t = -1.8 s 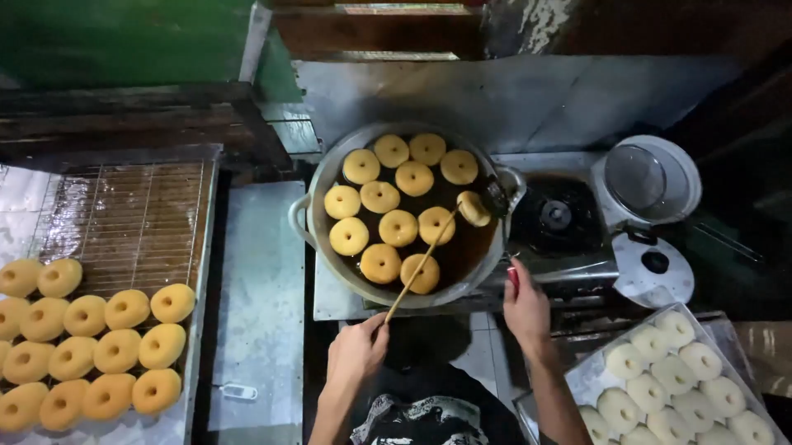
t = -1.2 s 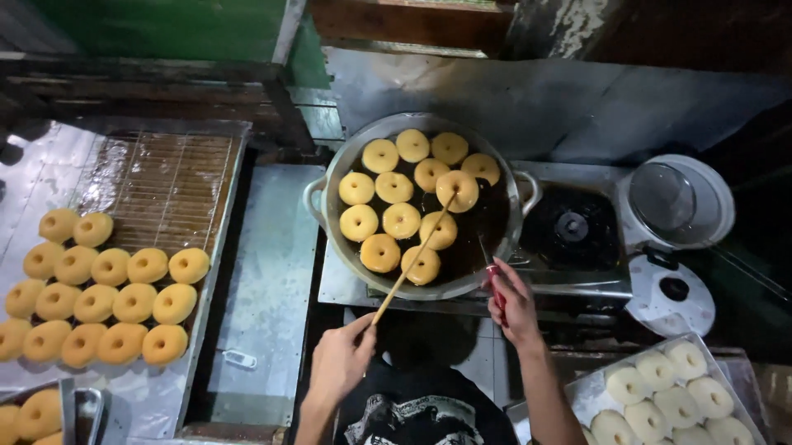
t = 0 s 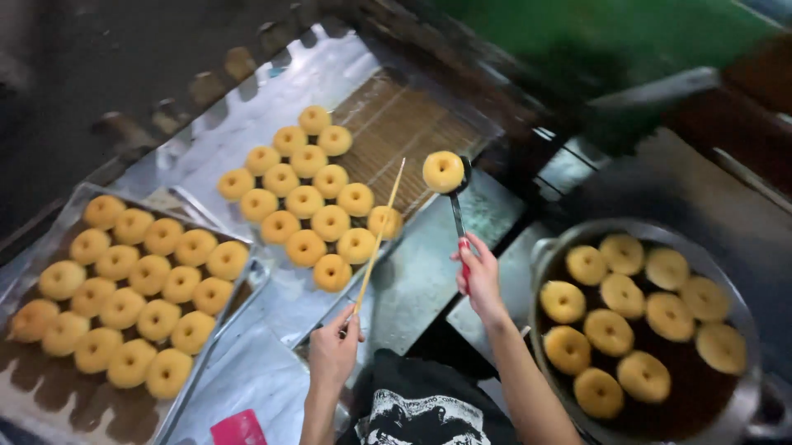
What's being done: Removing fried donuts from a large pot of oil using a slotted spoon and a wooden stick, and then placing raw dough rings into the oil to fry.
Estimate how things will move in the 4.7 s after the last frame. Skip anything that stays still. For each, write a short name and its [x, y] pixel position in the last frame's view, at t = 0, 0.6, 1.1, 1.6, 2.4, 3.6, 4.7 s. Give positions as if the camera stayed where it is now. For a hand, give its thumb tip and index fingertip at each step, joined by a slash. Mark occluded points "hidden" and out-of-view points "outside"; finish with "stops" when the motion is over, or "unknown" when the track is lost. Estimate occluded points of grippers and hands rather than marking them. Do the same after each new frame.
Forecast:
long wooden stick: [380, 237] [321, 220] [505, 226] [643, 361] [603, 363] [350, 246] [630, 354]
black slotted spoon with red handle: [457, 214] [402, 195] [597, 246] [742, 394] [673, 395] [428, 229] [699, 394]
golden fried donut: [443, 171] [359, 159] stops
golden fried donut: [721, 347] [721, 347] [721, 347] [719, 345] [677, 323] [386, 176] [387, 176]
golden fried donut: [705, 298] [705, 298] [705, 298] [705, 298] [705, 298] [705, 298] [716, 325]
left hand: [354, 319]/[355, 305] [312, 302]/[312, 289] [447, 295]/[452, 282] [568, 385]/[564, 391] [525, 409]/[527, 401] [323, 327]/[325, 313] [553, 392]/[559, 383]
right hand: [464, 247]/[466, 233] [413, 226]/[412, 206] [591, 291]/[599, 271] [712, 435]/[730, 420] [678, 432]/[672, 406] [439, 254]/[436, 245] [699, 417]/[702, 399]

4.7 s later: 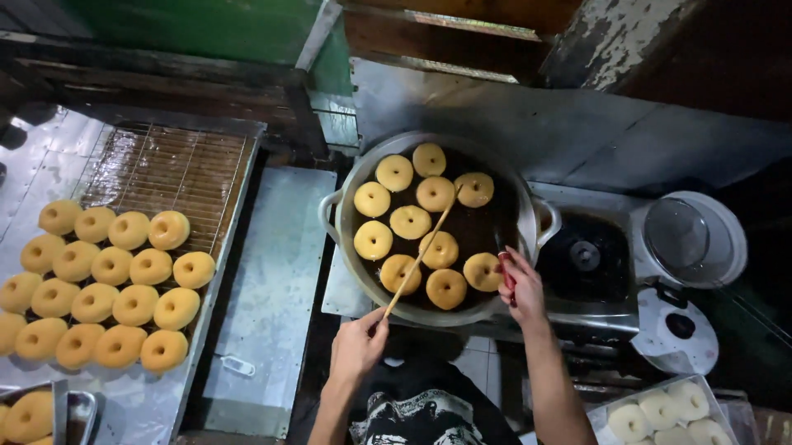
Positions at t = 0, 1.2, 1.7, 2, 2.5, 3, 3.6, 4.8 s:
long wooden stick: [423, 251] [246, 278] [156, 306] [155, 298] [163, 295] [184, 283] [350, 226] [319, 262]
black slotted spoon with red handle: [500, 245] [346, 248] [258, 251] [255, 247] [244, 251] [260, 249] [463, 175] [400, 234]
golden fried donut: [474, 189] [299, 210] [192, 232] [191, 235] [195, 233] [210, 231] stops
golden fried donut: [395, 172] [395, 172] [395, 172] [395, 172] [395, 172] [395, 172] [395, 172] [364, 202]
left hand: [383, 321]/[391, 309] [240, 373]/[243, 357] [164, 404]/[165, 386] [166, 390]/[171, 372] [170, 386]/[174, 368] [185, 372]/[190, 354] [309, 300]/[319, 287] [311, 349]/[313, 334]
right hand: [506, 261]/[505, 247] [366, 281]/[364, 261] [276, 268]/[274, 260] [278, 272]/[279, 256] [267, 277]/[267, 259] [279, 267]/[282, 257] [461, 214]/[470, 196] [418, 261]/[413, 248]

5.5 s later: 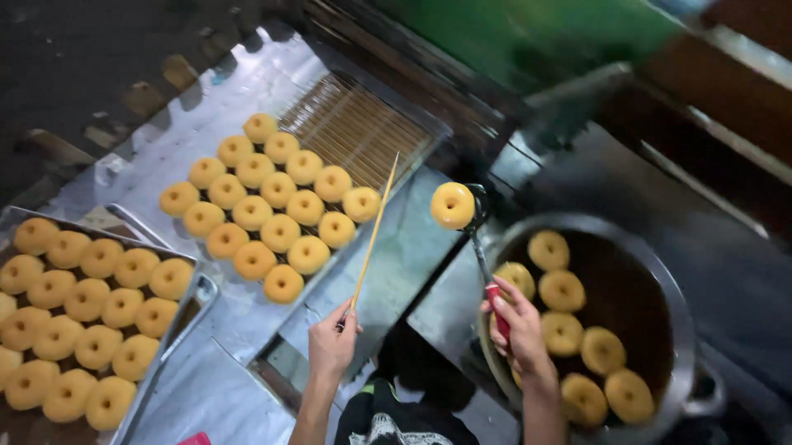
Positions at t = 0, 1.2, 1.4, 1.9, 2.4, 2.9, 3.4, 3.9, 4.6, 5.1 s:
long wooden stick: [376, 230] [235, 182] [314, 180] [479, 270] [478, 315] [474, 317] [455, 310] [317, 221] [251, 214] [447, 285]
black slotted spoon with red handle: [480, 257] [339, 111] [401, 146] [565, 302] [548, 319] [538, 331] [529, 321] [426, 188] [354, 150] [554, 306]
golden fried donut: [453, 205] [286, 105] stops
golden fried donut: [548, 251] [548, 251] [548, 251] [548, 251] [533, 293] [528, 283] [517, 271] [406, 139] [306, 124] [306, 124]
left hand: [351, 313]/[354, 299] [243, 262]/[242, 255] [293, 263]/[300, 253] [423, 339]/[428, 325] [427, 382]/[435, 365] [422, 382]/[430, 371] [397, 378]/[404, 364] [295, 307]/[299, 293] [249, 306]/[253, 294] [376, 342]/[384, 333]
right hand: [495, 300]/[493, 279] [348, 137]/[351, 126] [408, 183]/[412, 170] [559, 342]/[567, 324] [552, 356]/[553, 337] [549, 364]/[542, 344] [539, 371]/[536, 350] [434, 215]/[434, 206] [361, 170]/[364, 165] [552, 366]/[561, 346]

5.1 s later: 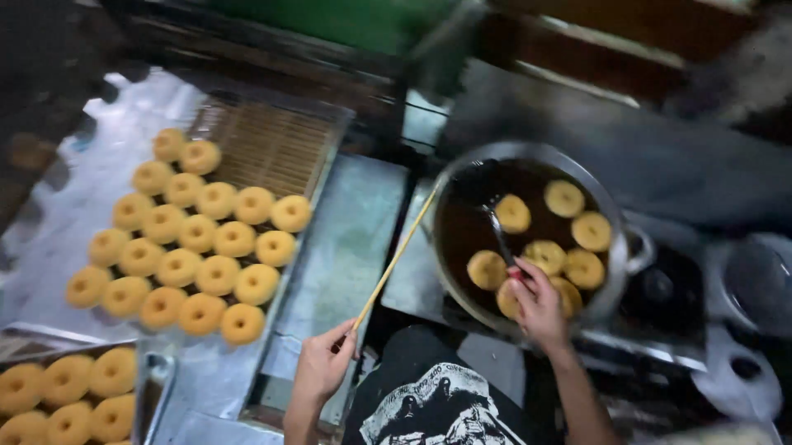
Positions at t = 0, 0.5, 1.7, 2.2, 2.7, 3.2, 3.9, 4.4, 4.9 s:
long wooden stick: [398, 253] [438, 311] [268, 270] [202, 284] [329, 270] [467, 342] [450, 359] [377, 300] [253, 273]
black slotted spoon with red handle: [497, 231] [534, 309] [349, 212] [293, 188] [388, 198] [598, 337] [536, 335] [483, 287] [340, 195]
golden fried donut: [486, 271] [485, 272] [315, 171] [234, 167] stops
golden fried donut: [511, 299] [511, 299] [511, 299] [511, 299] [511, 299] [511, 299] [503, 297] [451, 239] [309, 157]
left hand: [354, 334]/[359, 323] [396, 381]/[396, 369] [271, 366]/[272, 350] [220, 380]/[218, 366] [308, 358]/[315, 343] [421, 407]/[427, 401] [410, 439]/[413, 423] [351, 393]/[353, 375] [255, 367]/[260, 351]
right hand: [515, 283]/[516, 263] [549, 362]/[550, 335] [372, 237]/[366, 227] [308, 201]/[307, 196] [410, 237]/[407, 222] [612, 403]/[615, 375] [562, 383]/[552, 357] [511, 330]/[500, 311] [356, 213]/[353, 203]

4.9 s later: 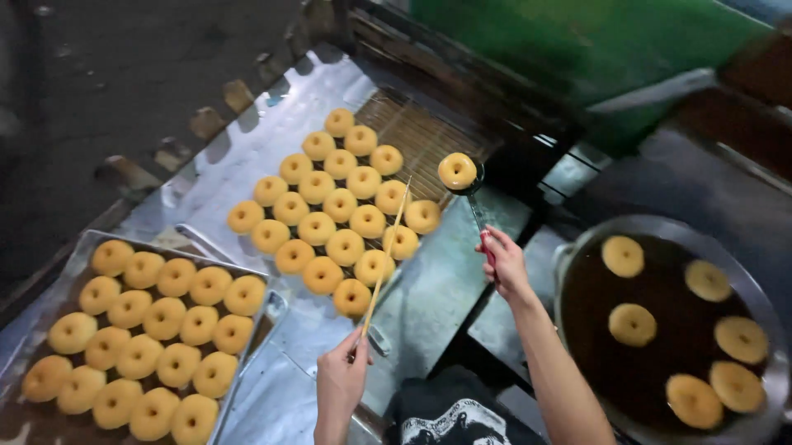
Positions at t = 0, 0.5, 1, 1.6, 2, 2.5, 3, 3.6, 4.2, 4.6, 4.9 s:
long wooden stick: [386, 257] [351, 260] [450, 260] [558, 365] [548, 391] [493, 327] [388, 261] [387, 268] [603, 386] [629, 429] [625, 427]
black slotted spoon with red handle: [476, 215] [462, 201] [571, 241] [633, 378] [627, 391] [586, 331] [476, 236] [486, 235] [741, 436] outside outside
golden fried donut: [457, 171] [415, 172] stops
golden fried donut: [632, 324] [632, 324] [632, 324] [591, 324] [583, 324] [547, 258] [442, 182] stops
golden fried donut: [694, 402] [694, 402] [694, 402] [694, 402] [694, 402] [694, 402] [694, 402] [694, 402] [694, 402] [693, 405] [670, 386]
left hand: [363, 342]/[367, 328] [339, 343]/[340, 329] [413, 344]/[414, 329] [509, 444]/[509, 423] outside [455, 413]/[456, 395] [360, 353]/[362, 334] [363, 353]/[363, 337] [536, 419]/[535, 410] outside outside
right hand: [487, 236]/[484, 227] [471, 219]/[469, 213] [578, 282]/[577, 269] [641, 425]/[641, 399] outside/[636, 418] [604, 380]/[592, 357] [483, 258]/[482, 250] [504, 258]/[500, 249] outside outside outside

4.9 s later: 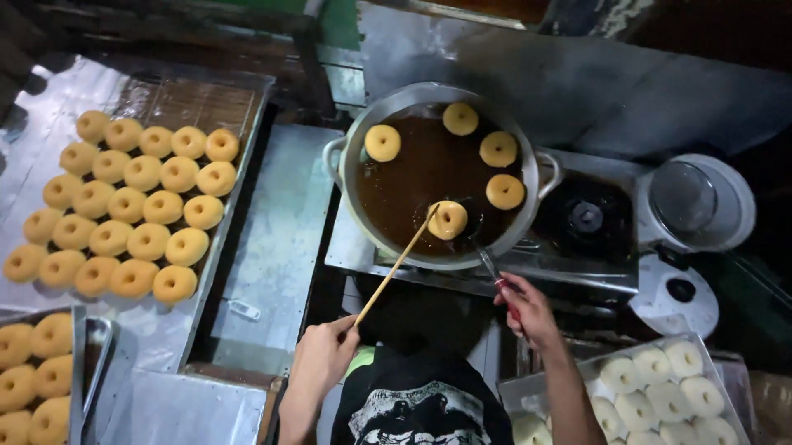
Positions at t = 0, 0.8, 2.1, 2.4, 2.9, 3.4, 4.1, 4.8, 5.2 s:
long wooden stick: [396, 266] [297, 244] [111, 227] [128, 203] [311, 172] [354, 213] [319, 200] [130, 187] [108, 197]
black slotted spoon with red handle: [485, 258] [411, 237] [165, 96] [176, 94] [403, 135] [424, 187] [406, 227] [209, 113] [192, 123]
golden fried donut: [447, 220] [371, 200] [108, 96] stops
golden fried donut: [382, 143] [382, 143] [382, 143] [382, 143] [382, 143] [393, 159] [366, 189] [169, 85] [120, 98]
left hand: [351, 331]/[363, 324] [266, 332]/[272, 322] [132, 291]/[131, 288] [145, 279]/[144, 272] [276, 243]/[287, 236] [319, 281]/[328, 275] [283, 279]/[292, 270] [148, 269]/[151, 262] [133, 275]/[135, 269]
right hand: [507, 291]/[500, 276] [438, 264]/[429, 251] [180, 110]/[185, 107] [192, 109]/[196, 106] [412, 178]/[417, 164] [434, 218]/[435, 207] [428, 252]/[424, 243] [219, 125]/[222, 122] [207, 130]/[209, 130]

